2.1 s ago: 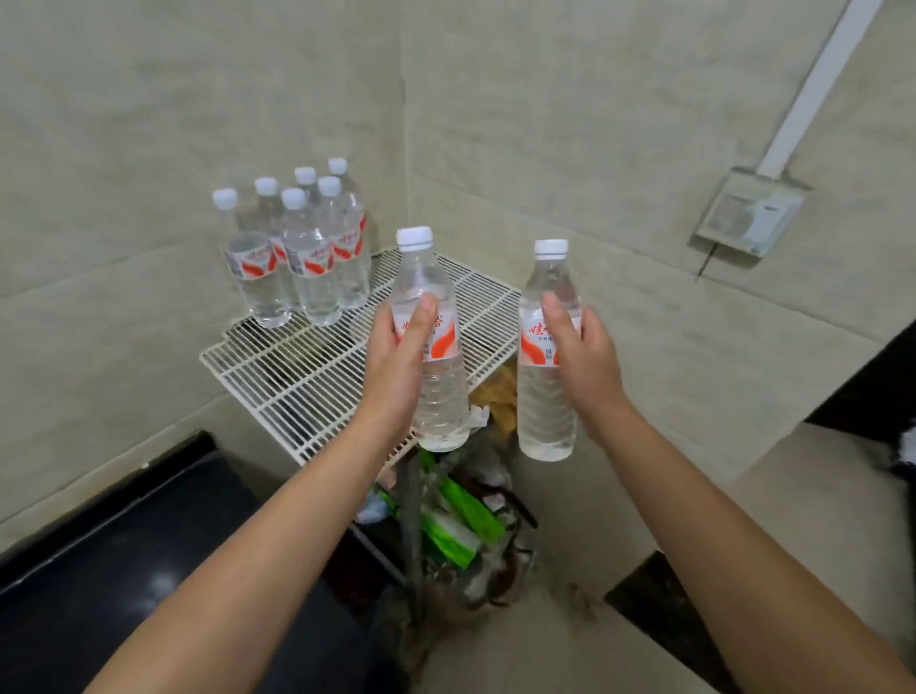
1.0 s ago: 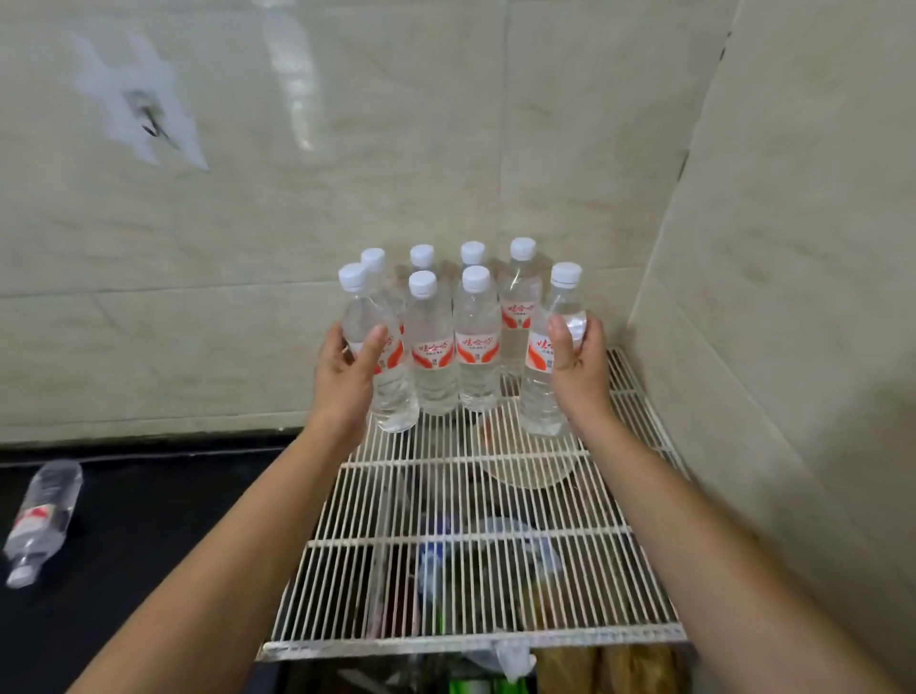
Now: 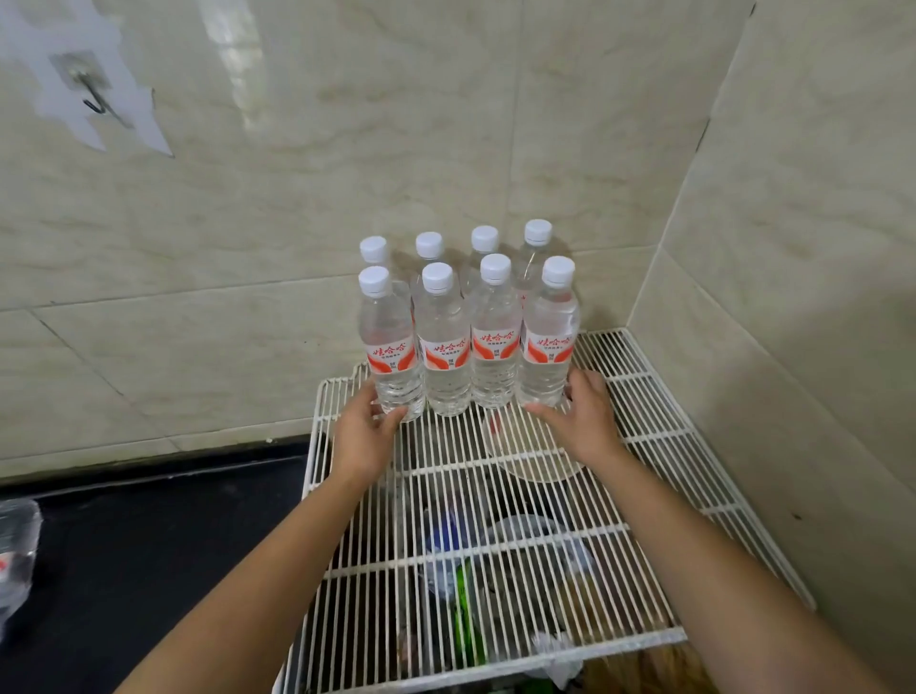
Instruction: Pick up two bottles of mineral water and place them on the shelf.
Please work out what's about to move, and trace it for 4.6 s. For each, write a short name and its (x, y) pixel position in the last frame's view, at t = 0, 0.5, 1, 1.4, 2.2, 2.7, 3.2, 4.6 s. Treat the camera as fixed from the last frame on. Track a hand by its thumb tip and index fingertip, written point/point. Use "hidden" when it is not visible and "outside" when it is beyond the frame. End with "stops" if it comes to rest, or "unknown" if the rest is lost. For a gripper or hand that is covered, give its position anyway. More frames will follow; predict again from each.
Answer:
white-capped water bottle: (391, 348) (391, 346) (394, 327) stops
white-capped water bottle: (550, 339) (544, 326) (547, 319) stops
white-capped water bottle: (13, 558) (13, 558) (13, 558) (13, 558) (13, 558) (13, 558) (12, 553) outside
left hand: (405, 408)/(393, 380) (406, 408)/(390, 376) (357, 487)/(330, 456) outside/(33, 669) outside outside outside outside
right hand: (523, 405)/(551, 372) (520, 396)/(551, 346) (466, 442)/(484, 382) (288, 557)/(297, 480) outside outside outside outside

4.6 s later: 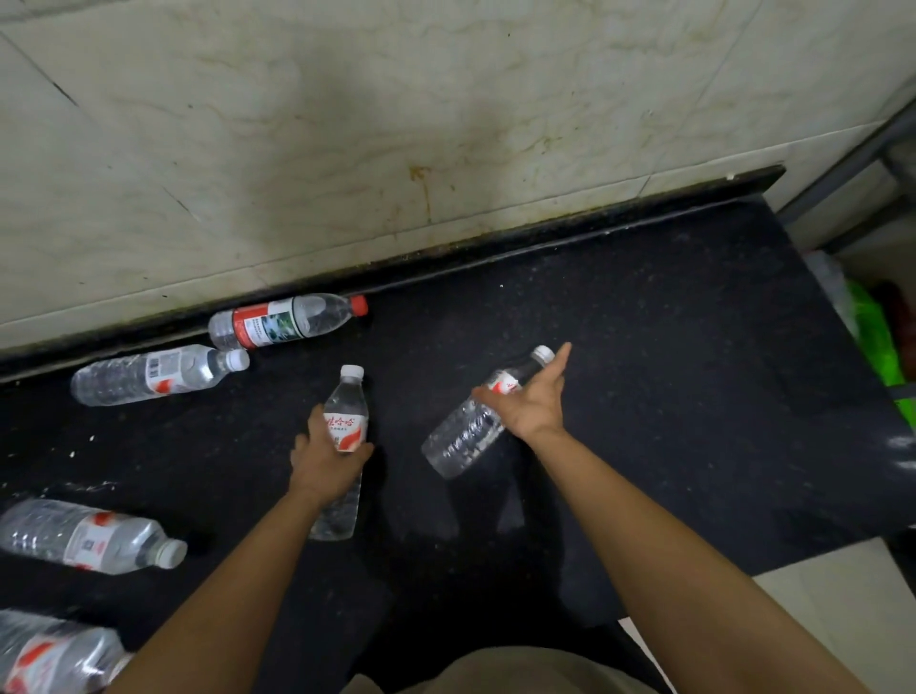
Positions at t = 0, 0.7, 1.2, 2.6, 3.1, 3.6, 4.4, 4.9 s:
white-capped water bottle: (341, 452) (412, 413) (820, 368) outside outside outside outside outside
white-capped water bottle: (487, 412) (557, 430) outside outside outside outside outside outside
left hand: (370, 447)/(320, 407) (442, 425)/(415, 392) (908, 377)/(823, 315) outside outside outside outside outside
right hand: (477, 392)/(566, 347) (539, 433)/(559, 413) outside outside outside outside outside outside

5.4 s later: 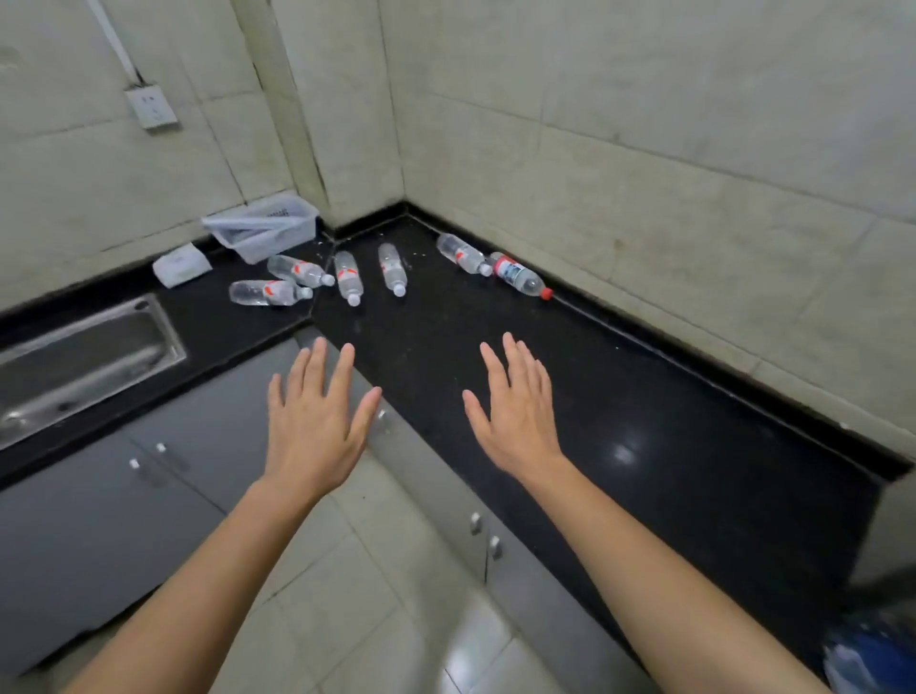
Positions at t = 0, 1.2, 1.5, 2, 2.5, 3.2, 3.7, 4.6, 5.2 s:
white-capped water bottle: (348, 276) (348, 276) (348, 276) (346, 277) (368, 259) (372, 270) (400, 216) (418, 242) (417, 431)
white-capped water bottle: (392, 269) (392, 269) (392, 269) (392, 267) (422, 270) (432, 282) (454, 237) (406, 262) (386, 576)
left hand: (371, 390)/(343, 353) (315, 277)/(311, 254) (330, 283)/(353, 263) (339, 295)/(356, 280) (369, 247)/(373, 240) (371, 270)/(372, 249) (399, 193)/(402, 195) (420, 205)/(451, 224) (451, 368)/(481, 435)
right hand: (471, 392)/(491, 347) (371, 274)/(382, 257) (384, 278)/(407, 268) (390, 279)/(410, 270) (421, 238)/(431, 247) (413, 276)/(447, 265) (445, 209)/(456, 210) (421, 212)/(448, 251) (466, 568)/(476, 576)

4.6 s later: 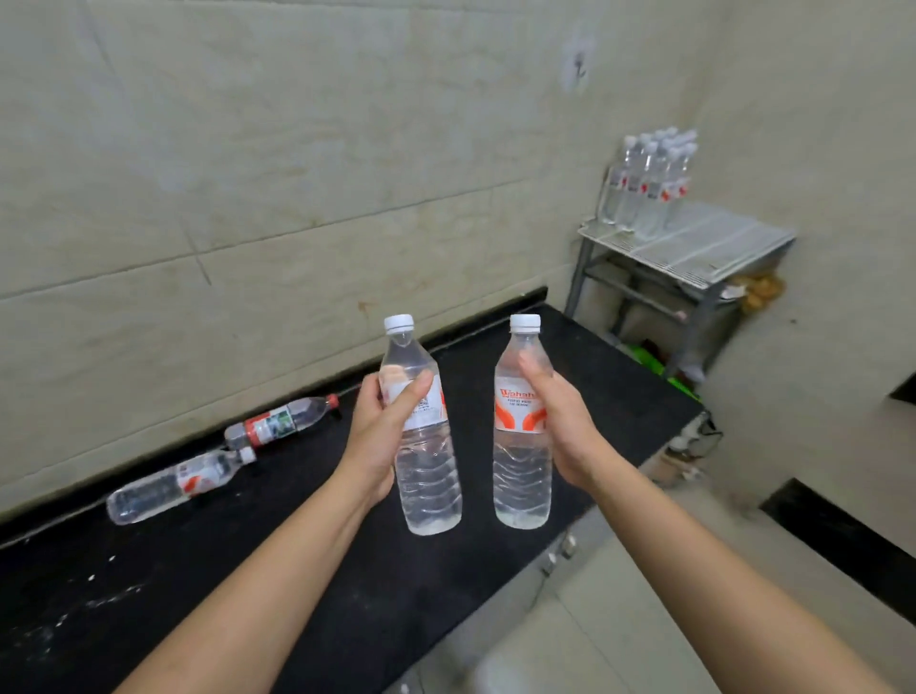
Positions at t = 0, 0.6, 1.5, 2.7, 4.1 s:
white-capped water bottle: (419, 426) (760, 430) (829, 266) (731, 204) (717, 168)
white-capped water bottle: (522, 422) (911, 447) outside (769, 191) (733, 164)
left hand: (436, 377)/(415, 376) (788, 351)/(768, 380) (858, 231)/(844, 239) (756, 175)/(724, 175) (725, 144)/(728, 146)
right hand: (517, 357)/(503, 379) (895, 381)/(869, 394) outside/(892, 262) (760, 202)/(755, 184) (720, 178)/(716, 161)

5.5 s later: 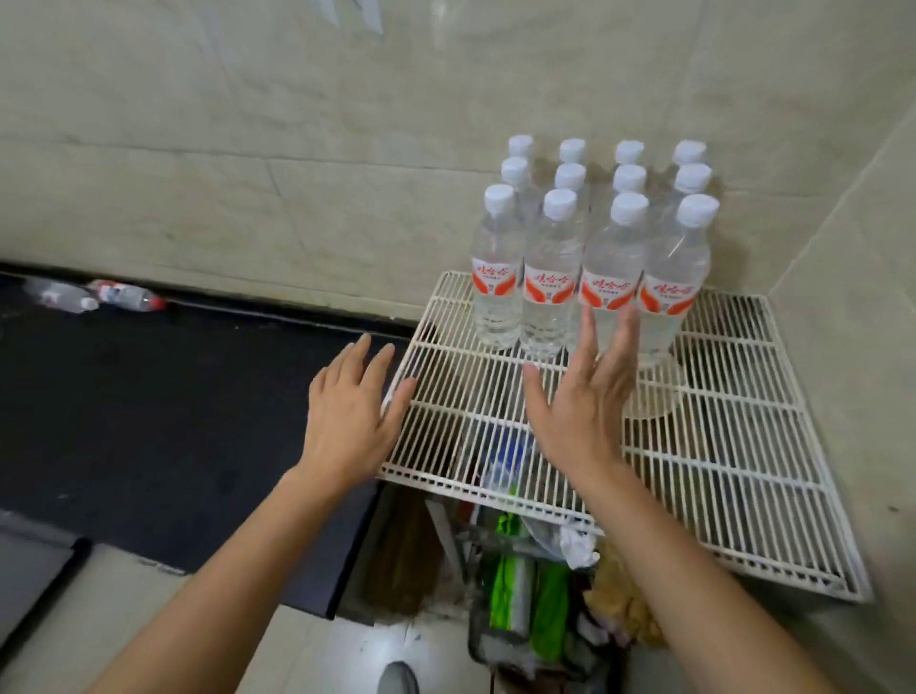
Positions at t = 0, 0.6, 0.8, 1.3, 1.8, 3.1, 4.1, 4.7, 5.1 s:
left hand: (407, 383)/(386, 350) outside outside outside outside outside outside outside outside
right hand: (526, 364)/(589, 310) outside/(32, 419) outside outside outside outside outside outside outside

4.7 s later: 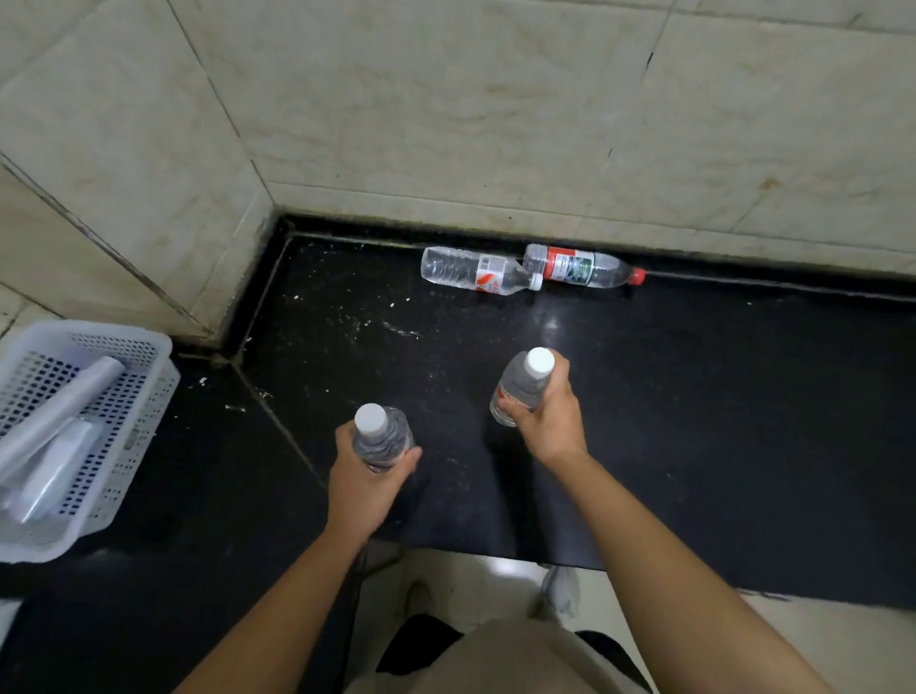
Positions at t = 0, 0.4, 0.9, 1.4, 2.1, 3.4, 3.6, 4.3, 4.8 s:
white-capped water bottle: (381, 439) (476, 441) outside outside outside outside outside outside outside
white-capped water bottle: (521, 388) (631, 506) outside outside outside outside outside outside outside
left hand: (419, 457)/(370, 424) (513, 436)/(470, 409) outside outside outside outside outside outside outside
right hand: (502, 403)/(536, 354) (601, 500)/(656, 454) outside unknown

